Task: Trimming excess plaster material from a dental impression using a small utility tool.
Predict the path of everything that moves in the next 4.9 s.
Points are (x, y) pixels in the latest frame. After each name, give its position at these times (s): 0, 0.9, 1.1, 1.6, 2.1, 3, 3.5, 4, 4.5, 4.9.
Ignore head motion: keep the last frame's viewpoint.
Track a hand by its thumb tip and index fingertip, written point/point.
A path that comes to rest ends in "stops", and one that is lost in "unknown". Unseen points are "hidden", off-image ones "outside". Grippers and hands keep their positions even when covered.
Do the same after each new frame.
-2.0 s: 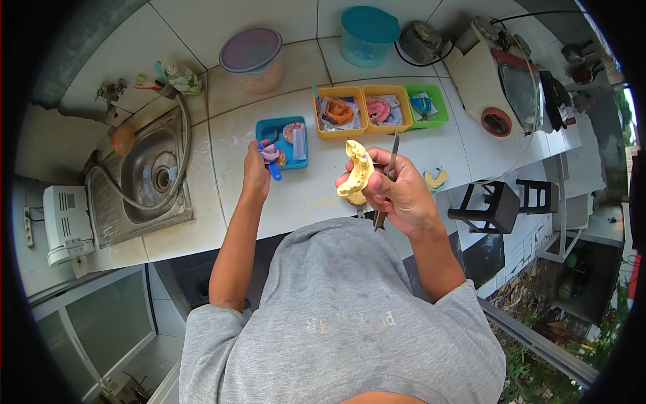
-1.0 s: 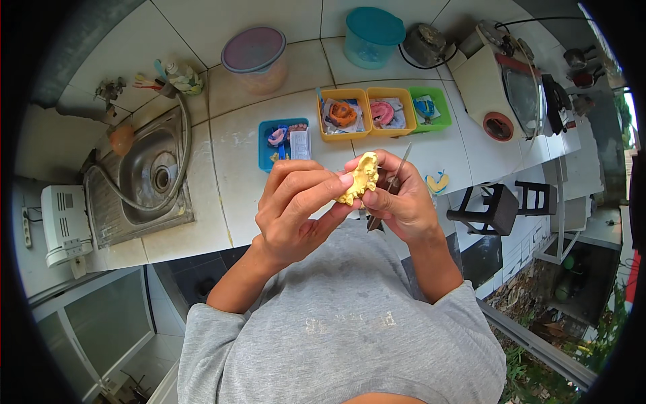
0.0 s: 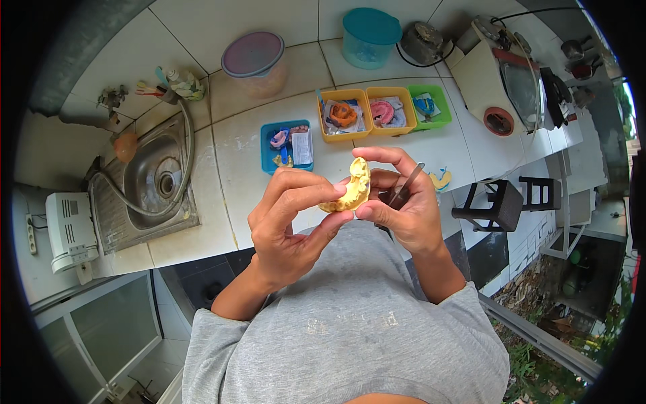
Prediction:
yellow plaster teeth cast: (354, 190) (349, 203) (340, 208) (283, 211) (246, 207) (234, 212) (230, 223) (227, 229) (231, 226) (238, 225)
small knife with brown handle: (401, 193) (390, 209) (378, 216) (322, 182) (294, 138) (312, 144) (316, 183) (317, 192) (315, 193) (321, 191)
blue impression tray with pink mold: (281, 142) (281, 142) (281, 142) (281, 142) (280, 142) (281, 147) (278, 189) (275, 203) (269, 206) (274, 210)
left hand: (352, 213)/(343, 190) (341, 227)/(343, 198) (338, 237)/(331, 208) (290, 228)/(277, 211) (250, 223)/(237, 207) (242, 231)/(224, 218) (228, 233)/(218, 197) (224, 242)/(222, 195) (220, 236)/(229, 190) (217, 234)/(236, 192)
right hand: (354, 209)/(354, 154) (337, 233)/(347, 169) (330, 236)/(342, 186) (302, 186)/(306, 181) (296, 142)/(290, 130) (286, 162)/(297, 143) (292, 207)/(288, 174) (297, 221)/(287, 187) (295, 225)/(288, 195) (300, 222)/(290, 181)

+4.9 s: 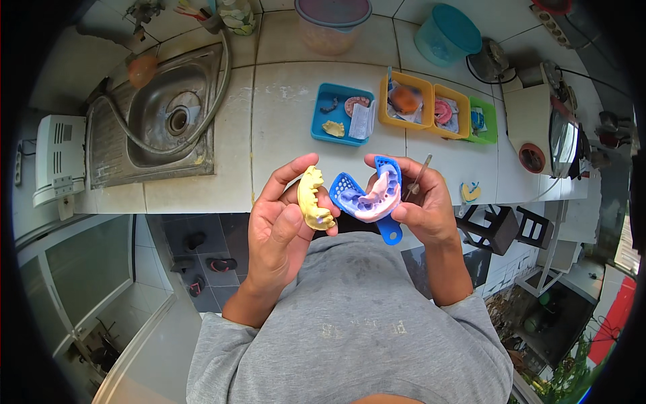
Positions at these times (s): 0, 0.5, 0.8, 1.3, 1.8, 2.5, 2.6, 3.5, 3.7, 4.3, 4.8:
yellow plaster teeth cast: (312, 200) (312, 201) (310, 199) (297, 201) (290, 193) (313, 190) (312, 189) (325, 164) (324, 163) (326, 161) (333, 148)
small knife with brown handle: (414, 185) (414, 181) (413, 164) (368, 107) (382, 170) (373, 204) (372, 204) (377, 169) (377, 170) (363, 147) (363, 147)
blue impression tray with pink mold: (370, 195) (369, 189) (370, 165) (347, 113) (335, 107) stops
left hand: (292, 209)/(308, 155) (292, 203)/(312, 155) (296, 199)/(312, 153) (287, 204)/(296, 158) (294, 205)/(287, 153) (310, 197)/(310, 159) (308, 194)/(310, 160) (325, 170)/(328, 154) (324, 169)/(328, 149) (324, 168)/(327, 146) (323, 149)/(323, 133)
right hand: (390, 213)/(371, 160) (390, 200)/(374, 158) (386, 171)/(380, 142) (348, 115)/(353, 105) (358, 161)/(356, 164) (333, 203)/(332, 184) (332, 202)/(332, 184) (357, 169)/(364, 162) (369, 162)/(377, 154) (377, 162)/(380, 158) (351, 319)/(363, 304)

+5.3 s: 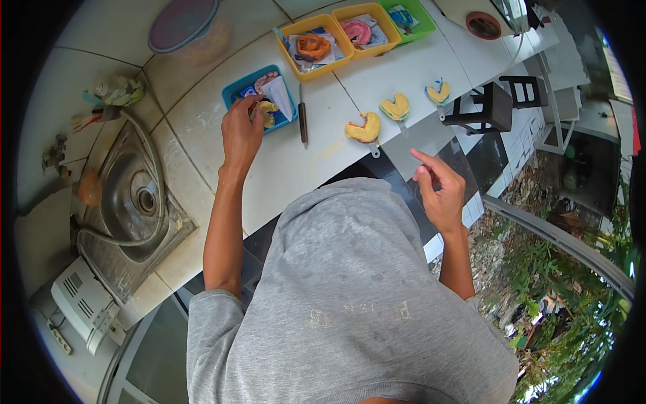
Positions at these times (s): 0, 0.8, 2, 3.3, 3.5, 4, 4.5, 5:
small knife with brown handle: (302, 115) (303, 120) (457, 100) (434, 87) (421, 93) (380, 112) (387, 104) (367, 109)
metal tray with purple-orange impression and plaster: (363, 129) (363, 129) (363, 129) (363, 129) (363, 132) (354, 121) (329, 114) (336, 106)
left hand: (261, 111)/(259, 97) (352, 189)/(352, 173) (590, 205)/(582, 211) (580, 231)/(585, 205) (491, 167)/(471, 139) (312, 144)/(335, 133) (301, 104)/(326, 91) (305, 99)/(336, 81)
right hand: (422, 168)/(417, 151) (307, 115)/(301, 108) (446, 104)/(444, 86) (420, 98)/(416, 82) (385, 139)/(369, 125) (369, 132)/(357, 115) (381, 106)/(375, 104) (371, 115)/(364, 107)

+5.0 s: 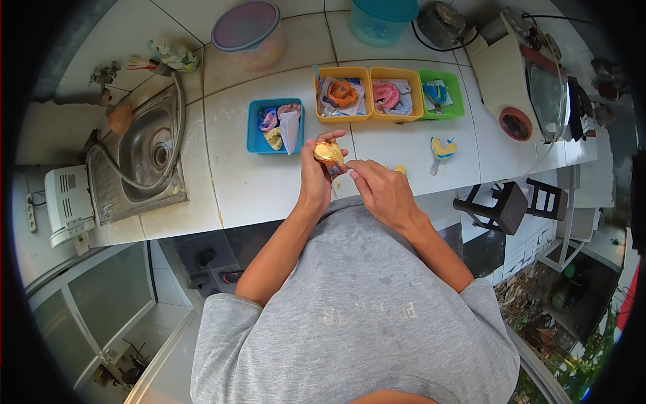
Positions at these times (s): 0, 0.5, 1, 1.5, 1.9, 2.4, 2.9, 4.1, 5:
small knife with brown handle: (349, 169) (351, 171) (366, 154) (366, 134) (358, 164) (344, 156) (337, 158) (362, 160) (362, 178)
metal tray with purple-orange impression and plaster: (329, 156) (334, 165) (353, 168) (340, 154) (338, 154) (331, 150) (322, 152) (335, 145) (345, 156)
left hand: (307, 139)/(342, 133) (317, 148)/(346, 146) (330, 140)/(360, 147) (310, 138)/(334, 126) (311, 141)/(324, 124) (313, 135)/(319, 124) (307, 145)/(309, 130) (303, 130)/(321, 116) (362, 171)/(337, 135)
right hand: (355, 174)/(352, 165) (359, 177)/(353, 169) (346, 161)/(346, 150) (360, 145)/(363, 152) (366, 172)/(368, 169) (355, 166)/(347, 151) (341, 165)/(340, 162) (376, 176)/(369, 156) (344, 182)/(343, 192)

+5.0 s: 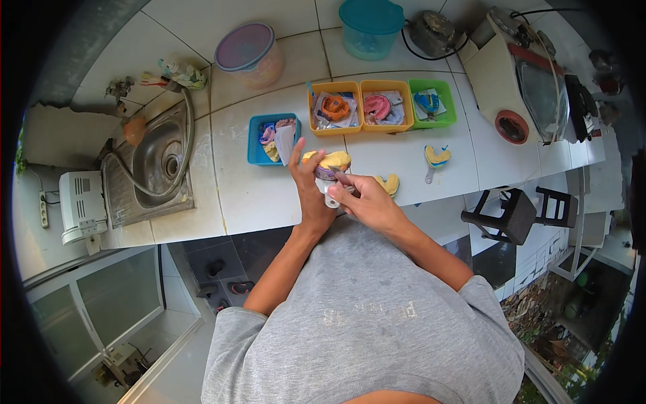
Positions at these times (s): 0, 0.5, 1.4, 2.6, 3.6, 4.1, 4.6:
small knife with brown handle: (346, 185) (366, 182) (361, 168) (365, 175) (375, 149) (402, 136) (360, 185)
metal tray with purple-orange impression and plaster: (328, 165) (327, 161) (332, 157) (342, 163) (338, 155) (341, 157) (327, 150)
left hand: (349, 179)/(320, 145) (305, 142)/(326, 143) (309, 141)/(331, 143) (327, 141)/(349, 151) (319, 142)/(343, 148) (320, 146)/(341, 144) (302, 135)/(321, 136)
right hand: (328, 188)/(329, 199) (373, 191)/(360, 171) (363, 170)/(367, 167) (353, 182)/(367, 173) (355, 158)/(348, 164) (387, 144)/(387, 134) (368, 196)/(354, 168)

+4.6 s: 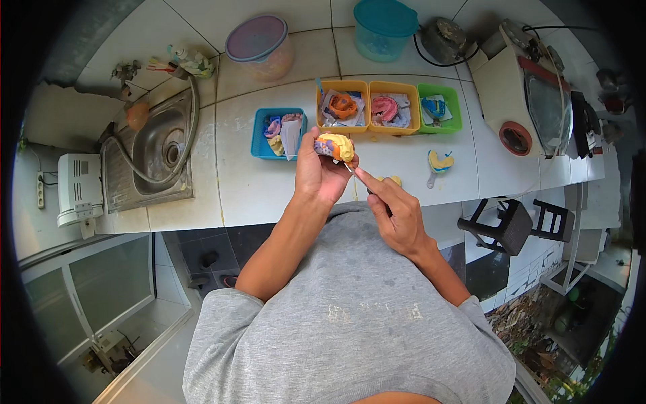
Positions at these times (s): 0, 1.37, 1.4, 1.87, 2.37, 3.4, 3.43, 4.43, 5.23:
small knife with brown handle: (365, 185) (371, 174) (371, 173) (378, 183) (376, 178) (346, 154) (346, 155) (359, 155) (358, 166)
left hand: (310, 130)/(329, 133) (312, 142)/(338, 141) (311, 142)/(337, 141) (307, 139)/(331, 140) (306, 123)/(334, 121) (298, 133)/(314, 124) (298, 134)/(313, 124) (287, 126)/(301, 111) (300, 129)/(332, 132)
right hand: (372, 196)/(361, 167) (375, 186)/(368, 158) (374, 186)/(367, 157) (373, 188)/(363, 162) (375, 187)/(366, 157) (367, 166)/(368, 163) (365, 166)/(366, 163) (361, 165)/(362, 156) (371, 183)/(359, 163)

